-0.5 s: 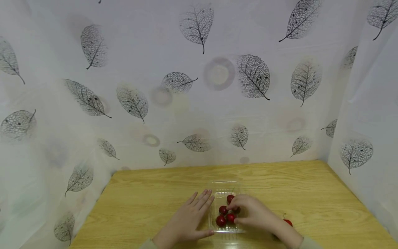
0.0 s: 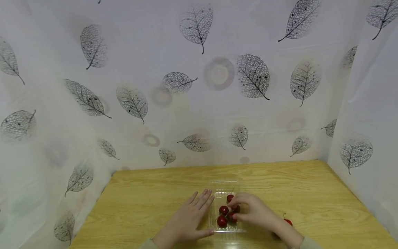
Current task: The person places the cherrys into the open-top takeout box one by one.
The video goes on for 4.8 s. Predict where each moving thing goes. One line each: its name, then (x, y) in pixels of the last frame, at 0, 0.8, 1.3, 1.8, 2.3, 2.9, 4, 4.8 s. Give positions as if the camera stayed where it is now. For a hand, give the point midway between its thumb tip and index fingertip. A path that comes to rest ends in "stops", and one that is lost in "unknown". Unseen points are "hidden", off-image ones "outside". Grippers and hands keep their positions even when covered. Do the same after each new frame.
red cherry: hidden hidden (271, 221) (271, 221) (271, 221) (271, 221) (271, 219) (265, 210)
right hand: (229, 213) (237, 204) (250, 198) (264, 199) (270, 206) (267, 215) (267, 218) (262, 209)

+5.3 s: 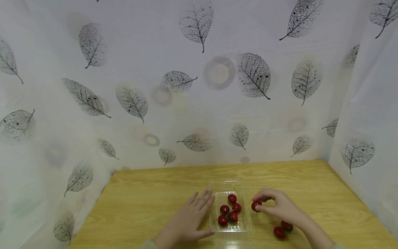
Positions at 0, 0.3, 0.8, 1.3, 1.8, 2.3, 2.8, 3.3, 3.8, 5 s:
red cherry: (257, 205) (249, 202) (238, 197) (231, 196) (230, 198) (228, 201) (228, 200) stops
right hand: (253, 205) (246, 200) (235, 196) (229, 194) (227, 198) (226, 200) (227, 197) (229, 193) (239, 193) (281, 203)

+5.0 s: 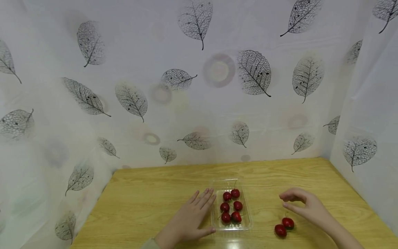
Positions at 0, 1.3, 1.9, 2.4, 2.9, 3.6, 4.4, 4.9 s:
red cherry: (288, 223) (286, 223) (286, 219) (281, 212) (271, 204) (252, 201) (233, 198) (232, 201)
right hand: (282, 201) (284, 221) (284, 220) (279, 211) (269, 203) (250, 201) (232, 199) (231, 203)

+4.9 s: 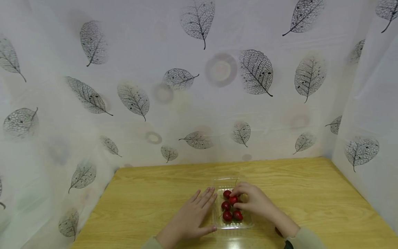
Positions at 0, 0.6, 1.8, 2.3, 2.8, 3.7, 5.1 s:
red cherry: (279, 232) (279, 232) (279, 232) (279, 232) (279, 232) (281, 228) (260, 202)
right hand: (232, 202) (231, 203) (240, 192) (261, 197) (271, 213) (276, 230) (256, 202)

